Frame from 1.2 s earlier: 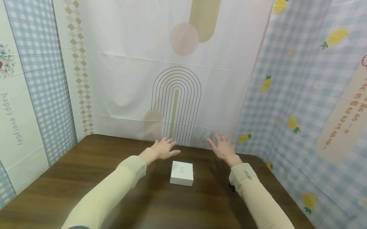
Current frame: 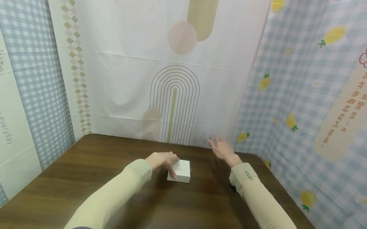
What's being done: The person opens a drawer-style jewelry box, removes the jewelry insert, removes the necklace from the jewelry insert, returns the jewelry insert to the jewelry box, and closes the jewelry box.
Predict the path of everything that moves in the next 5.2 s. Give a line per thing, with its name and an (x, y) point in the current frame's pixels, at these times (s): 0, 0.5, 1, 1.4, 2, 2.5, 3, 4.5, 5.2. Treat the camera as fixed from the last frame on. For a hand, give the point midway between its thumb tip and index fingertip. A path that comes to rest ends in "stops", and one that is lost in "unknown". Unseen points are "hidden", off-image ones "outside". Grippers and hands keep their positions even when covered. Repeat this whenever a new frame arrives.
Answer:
right hand: (213, 138) (203, 159) (192, 170) (192, 172) (194, 172) (195, 172) (197, 171) (203, 172) (207, 173)

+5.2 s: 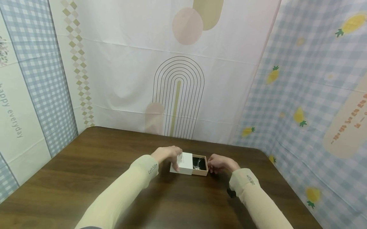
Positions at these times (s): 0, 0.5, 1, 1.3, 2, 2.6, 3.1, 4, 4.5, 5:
black jewelry insert: (200, 163) (200, 163) (200, 163) (200, 163) (200, 163) (199, 163) (199, 162) (202, 161) (207, 152) (207, 141)
silver necklace: (197, 165) (197, 165) (197, 165) (197, 165) (197, 165) (197, 165) (197, 165) (202, 162) (206, 152) (207, 142)
right hand: (211, 168) (212, 167) (213, 167) (215, 168) (214, 167) (207, 162) (207, 163) (209, 156) (215, 146) (216, 137)

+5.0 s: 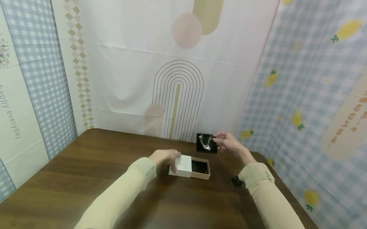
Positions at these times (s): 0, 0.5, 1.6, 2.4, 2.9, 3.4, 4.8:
black jewelry insert: (206, 143) (206, 144) (204, 144) (206, 149) (204, 149) (204, 150) (207, 159)
silver necklace: (206, 144) (205, 145) (204, 146) (206, 151) (205, 151) (205, 153) (209, 162)
left hand: (180, 166) (187, 153) (200, 139) (203, 144) (202, 145) (201, 146) (204, 152)
right hand: (215, 139) (214, 139) (215, 134) (207, 140) stops

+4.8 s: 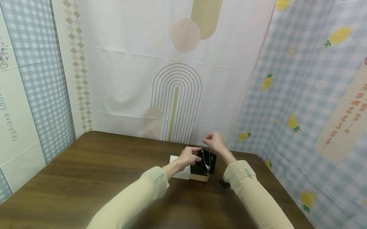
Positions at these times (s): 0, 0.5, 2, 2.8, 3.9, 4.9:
black jewelry insert: (205, 161) (203, 162) (202, 163) (200, 164) (194, 158) (191, 157)
silver necklace: (208, 163) (207, 161) (213, 142) (218, 139) (228, 151) (229, 160)
left hand: (203, 153) (201, 153) (199, 155) (198, 156) (191, 152) (189, 151)
right hand: (205, 141) (209, 137) (220, 123) (225, 120) (235, 133) (237, 144)

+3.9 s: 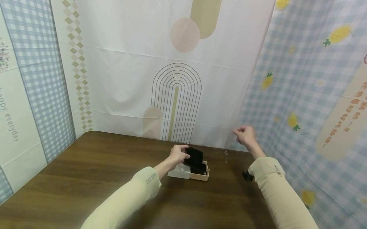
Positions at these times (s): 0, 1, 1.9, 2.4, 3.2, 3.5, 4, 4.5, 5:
silver necklace: (228, 151) (229, 159) (228, 165) (228, 166) stops
right hand: (235, 132) (237, 143) (236, 150) (233, 155) (234, 160) (235, 162) (235, 164) (235, 160) (222, 153)

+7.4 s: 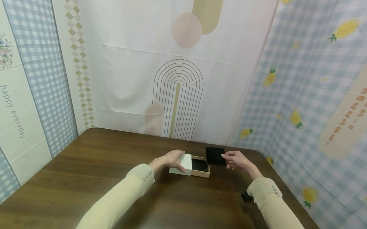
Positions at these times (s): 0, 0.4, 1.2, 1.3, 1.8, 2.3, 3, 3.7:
black jewelry insert: (216, 156) (215, 158) (213, 160) (213, 160) (212, 160) (210, 161) (209, 161) (207, 162)
right hand: (223, 157) (222, 158) (221, 158) (221, 159) (219, 159) (219, 160) (216, 160) (214, 161)

